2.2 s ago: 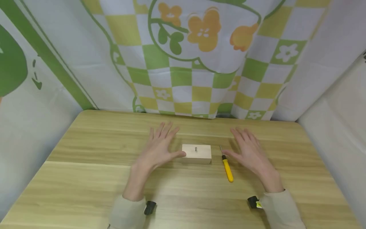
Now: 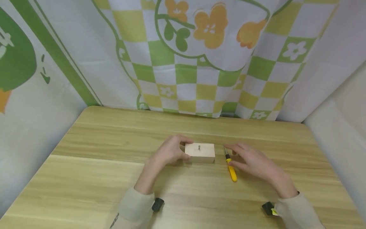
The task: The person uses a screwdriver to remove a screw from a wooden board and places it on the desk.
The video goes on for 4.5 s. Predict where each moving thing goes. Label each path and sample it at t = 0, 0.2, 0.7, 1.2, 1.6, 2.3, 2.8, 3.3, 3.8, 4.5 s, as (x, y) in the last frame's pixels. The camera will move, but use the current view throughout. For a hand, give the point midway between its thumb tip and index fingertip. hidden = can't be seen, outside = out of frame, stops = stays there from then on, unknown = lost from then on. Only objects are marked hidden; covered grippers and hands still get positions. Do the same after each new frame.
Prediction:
yellow-handled screwdriver: (230, 165) (230, 165) (230, 165) (230, 165) (231, 165) (230, 162) (230, 159) (231, 147) (217, 140) (206, 135)
right hand: (221, 153) (221, 155) (222, 167) (223, 171) (225, 176) (224, 171) (222, 160) (222, 148) (211, 139) (199, 130)

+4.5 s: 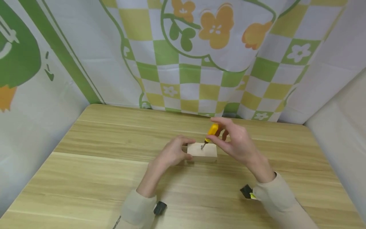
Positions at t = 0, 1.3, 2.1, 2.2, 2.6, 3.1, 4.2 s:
right hand: (203, 130) (196, 126) (202, 122) (202, 122) (197, 128) (198, 123) (196, 124)

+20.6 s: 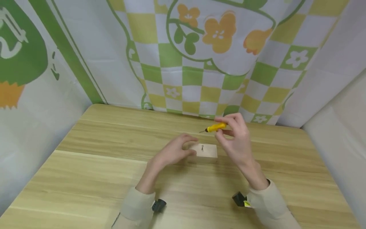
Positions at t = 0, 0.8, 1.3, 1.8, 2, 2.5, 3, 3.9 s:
yellow-handled screwdriver: (213, 128) (223, 128) (226, 133) (231, 135) (233, 137) (233, 143) (232, 152) (231, 160)
small metal screw: (202, 148) (204, 147) (205, 148) (205, 148) (204, 147) (189, 146) (182, 148) (180, 160)
left hand: (192, 145) (200, 146) (200, 146) (201, 145) (199, 144) (185, 141) (178, 144) (177, 154)
right hand: (211, 125) (219, 130) (224, 135) (227, 139) (230, 141) (230, 146) (229, 156) (224, 166)

